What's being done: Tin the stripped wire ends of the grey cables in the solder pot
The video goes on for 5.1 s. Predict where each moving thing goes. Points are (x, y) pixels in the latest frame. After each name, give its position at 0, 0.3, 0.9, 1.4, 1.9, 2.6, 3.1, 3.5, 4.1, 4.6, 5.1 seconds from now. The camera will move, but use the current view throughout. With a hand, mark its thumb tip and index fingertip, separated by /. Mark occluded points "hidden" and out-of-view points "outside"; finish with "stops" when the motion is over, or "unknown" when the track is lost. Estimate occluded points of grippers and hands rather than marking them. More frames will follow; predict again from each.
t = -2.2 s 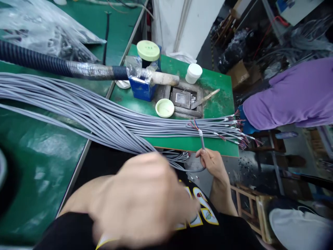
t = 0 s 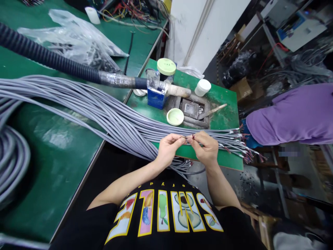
grey cable with stripped wire ends: (203, 165) (203, 161) (204, 153) (212, 143) (213, 141) (210, 141) (205, 151) (212, 140) (212, 140) (202, 162) (200, 167)
left hand: (185, 139)/(183, 141) (180, 138)/(180, 134) (172, 141)/(172, 140) (171, 143)/(173, 141) (171, 142)/(172, 141) (171, 142)/(173, 141) (171, 142)/(173, 141) (171, 142)/(172, 141) (171, 142)/(172, 140) (180, 139)/(177, 130) (183, 142)/(186, 142)
right hand: (189, 139)/(186, 142) (184, 123)/(183, 129) (174, 116)/(176, 118) (190, 106)/(192, 109) (195, 107)/(197, 109) (186, 109)/(189, 114) (175, 116)/(177, 120) (193, 106)/(194, 108) (195, 106)/(196, 109) (176, 131)/(182, 138) (188, 140)/(181, 129)

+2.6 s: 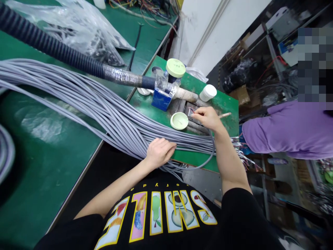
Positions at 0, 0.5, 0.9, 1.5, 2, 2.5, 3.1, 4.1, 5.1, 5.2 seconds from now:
grey cable with stripped wire ends: (213, 150) (207, 159) (214, 147) (213, 147) (208, 175) (205, 179) (191, 178) (189, 170) (189, 166) (189, 166)
left hand: (173, 147)/(175, 146) (174, 147)/(175, 146) (174, 147)/(175, 146) (174, 147)/(175, 145) (186, 147)/(184, 138) (189, 151)/(192, 151) (195, 161)/(198, 163) (192, 158)/(191, 158) (192, 155)/(190, 156) (192, 155)/(190, 155)
right hand: (192, 115)/(194, 120) (179, 120)/(181, 124) (198, 111)/(198, 114) (200, 112)/(200, 114) (184, 140)/(188, 146) (195, 149)/(187, 136) (198, 152)/(193, 146) (187, 147)/(187, 147) (189, 140)/(190, 145) (190, 138)/(192, 146)

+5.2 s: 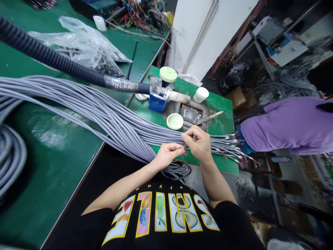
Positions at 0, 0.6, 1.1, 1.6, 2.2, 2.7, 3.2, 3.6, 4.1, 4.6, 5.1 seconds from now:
grey cable with stripped wire ends: (184, 160) (190, 159) (216, 164) (225, 139) (215, 137) (212, 139) (223, 126) (216, 124) (215, 125) (192, 159) (176, 161)
left hand: (186, 150)/(186, 151) (179, 134)/(181, 134) (181, 141)/(183, 137) (166, 142)/(168, 140) (165, 143)/(168, 140) (165, 143)/(168, 140) (165, 142)/(168, 140) (165, 143)/(168, 140) (165, 142)/(168, 140) (177, 139)/(180, 154) (178, 149)/(181, 157)
right hand: (183, 134)/(186, 141) (191, 146)/(187, 139) (198, 144)/(195, 137) (199, 114)/(195, 112) (187, 116)/(183, 116) (184, 117)/(180, 117) (202, 104)/(198, 103) (199, 103)/(197, 102) (199, 104)/(196, 103) (186, 145)/(180, 143) (178, 172)/(173, 166)

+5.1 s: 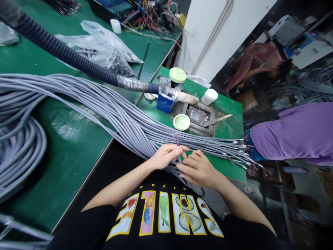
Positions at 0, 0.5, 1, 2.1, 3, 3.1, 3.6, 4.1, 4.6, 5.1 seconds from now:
grey cable with stripped wire ends: (181, 162) (180, 162) (181, 163) (226, 163) hidden hidden hidden hidden hidden hidden
grey cable with stripped wire ends: hidden hidden hidden hidden (213, 167) (208, 171) (212, 171) (217, 186) (214, 175) (213, 181)
left hand: (184, 150)/(186, 158) (184, 152)/(190, 154) (184, 150)/(190, 150) (202, 158)/(199, 158) (211, 159)/(210, 157) (213, 157)/(208, 160) (207, 153)/(205, 151) (207, 151)/(202, 151) (206, 151)/(201, 154) (204, 150)/(200, 153)
right hand: (182, 173)/(178, 166) (181, 173)/(176, 169) (182, 173)/(178, 170) (214, 162)/(210, 155) (215, 175)/(206, 174) (205, 177)/(198, 178) (210, 160)/(203, 167) (200, 160)/(200, 145) (206, 155)/(201, 147) (209, 152)/(203, 155)

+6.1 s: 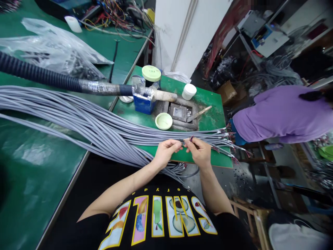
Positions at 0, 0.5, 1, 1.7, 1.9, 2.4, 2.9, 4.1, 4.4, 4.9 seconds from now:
grey cable with stripped wire ends: (197, 171) (195, 157) (193, 155) (201, 147) (199, 147) (199, 147) (193, 150) (199, 148) (200, 148) (196, 164)
right hand: (186, 141)/(183, 142) (167, 120)/(169, 124) (163, 121)/(165, 122) (186, 107)/(186, 110) (183, 109)/(184, 111) (182, 109)/(184, 112) (165, 118)/(166, 121) (181, 110)/(182, 112) (184, 109)/(186, 114) (176, 134)/(178, 143)

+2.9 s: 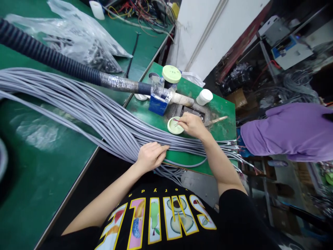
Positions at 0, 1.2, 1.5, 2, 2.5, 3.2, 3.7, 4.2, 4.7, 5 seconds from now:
grey cable with stripped wire ends: (203, 161) (207, 158) (210, 159) (209, 179) (204, 153) (196, 171) (193, 182) (189, 187) (183, 180) (184, 178)
left hand: (165, 150)/(169, 147) (164, 150)/(169, 147) (164, 150)/(169, 147) (189, 148)/(189, 142) (187, 141)/(187, 140) (197, 153)/(197, 157) (198, 168)/(197, 172) (195, 169)/(195, 176) (185, 157)/(184, 161) (185, 156)/(185, 159)
right hand: (178, 122)/(178, 125) (194, 116)/(194, 117) (199, 115)/(199, 121) (193, 145)/(192, 154) (199, 150)/(193, 142) (198, 154)/(196, 148) (207, 140)/(207, 147) (193, 159)/(189, 156) (193, 149)/(194, 151) (196, 148)/(195, 150)

